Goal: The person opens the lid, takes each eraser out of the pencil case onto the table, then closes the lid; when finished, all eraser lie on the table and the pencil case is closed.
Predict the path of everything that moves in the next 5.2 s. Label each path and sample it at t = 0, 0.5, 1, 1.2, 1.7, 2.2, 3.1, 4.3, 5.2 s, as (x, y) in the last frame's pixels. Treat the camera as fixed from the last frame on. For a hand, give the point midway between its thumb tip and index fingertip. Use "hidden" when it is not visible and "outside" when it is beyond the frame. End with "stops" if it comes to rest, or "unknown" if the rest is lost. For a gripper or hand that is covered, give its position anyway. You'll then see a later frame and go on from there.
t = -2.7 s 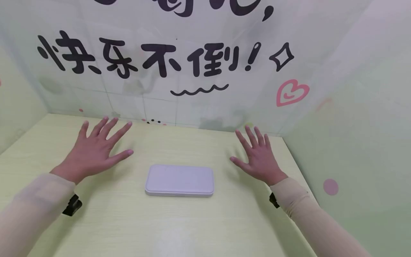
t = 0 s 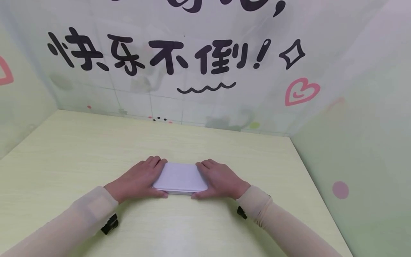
lavender pencil case: (180, 178) (181, 178) (181, 178) (182, 178) (185, 177) (186, 173) (188, 168) stops
left hand: (167, 180) (167, 180) (168, 176) (166, 175) (161, 175) (160, 173) (159, 173) (162, 177) (164, 176)
right hand: (195, 182) (196, 180) (195, 180) (195, 179) (203, 173) (213, 159) (217, 145) (210, 148) (187, 192)

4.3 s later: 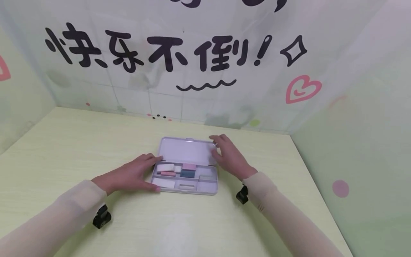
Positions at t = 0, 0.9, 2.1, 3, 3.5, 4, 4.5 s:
white printed eraser: (187, 187) hidden (188, 170) (221, 149) (231, 147) (230, 150) (231, 150)
right hand: (210, 146) (186, 190) (190, 172) (223, 151) (234, 149) stops

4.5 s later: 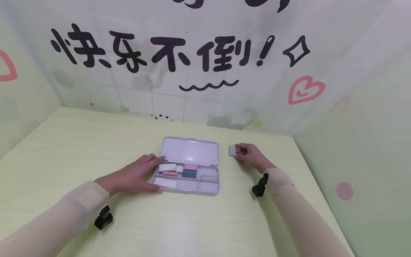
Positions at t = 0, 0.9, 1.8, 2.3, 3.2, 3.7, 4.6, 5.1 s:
small white eraser: (208, 178) (208, 178) (208, 178) (206, 176) (208, 164) (211, 156) (244, 153) (250, 153)
right hand: (236, 152) (236, 152) (209, 179) (207, 179) (209, 166) (211, 160) (245, 156) (251, 155)

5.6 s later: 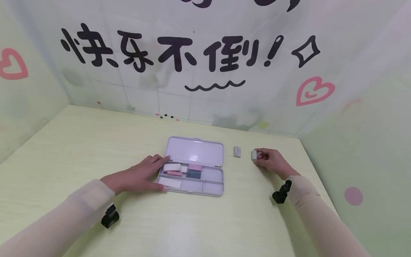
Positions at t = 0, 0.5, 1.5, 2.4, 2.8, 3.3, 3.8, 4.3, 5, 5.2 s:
blue eraser: (194, 174) (194, 174) (194, 174) (194, 174) (194, 175) (196, 174) (196, 170) (196, 162) (215, 157) (232, 154)
right hand: (255, 156) (255, 156) (256, 158) (196, 174) (192, 176) (196, 174) (197, 172) (198, 165) (217, 159) (234, 156)

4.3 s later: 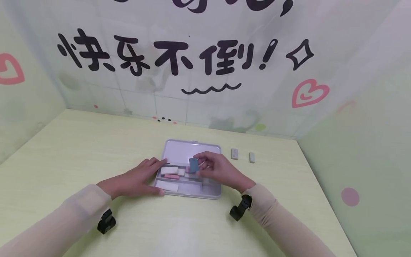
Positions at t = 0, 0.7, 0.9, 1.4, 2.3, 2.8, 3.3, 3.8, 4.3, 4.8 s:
blue eraser: (193, 165) (212, 159) (229, 156) (259, 154) (270, 160) stops
right hand: (196, 168) (214, 161) (232, 158) (261, 155) (273, 161) (274, 162) (266, 154) (211, 157) (172, 178) (170, 180)

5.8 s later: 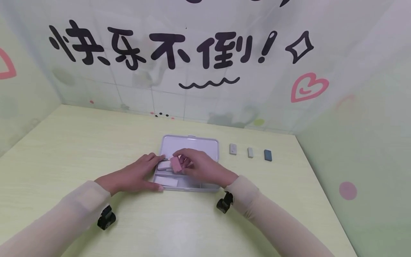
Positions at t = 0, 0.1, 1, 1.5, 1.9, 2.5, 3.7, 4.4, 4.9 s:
salmon pink eraser: (176, 164) (177, 162) (214, 155) (262, 152) (281, 156) stops
right hand: (178, 165) (179, 164) (216, 157) (265, 154) (285, 157) (288, 159) (283, 152) (212, 157) (190, 165)

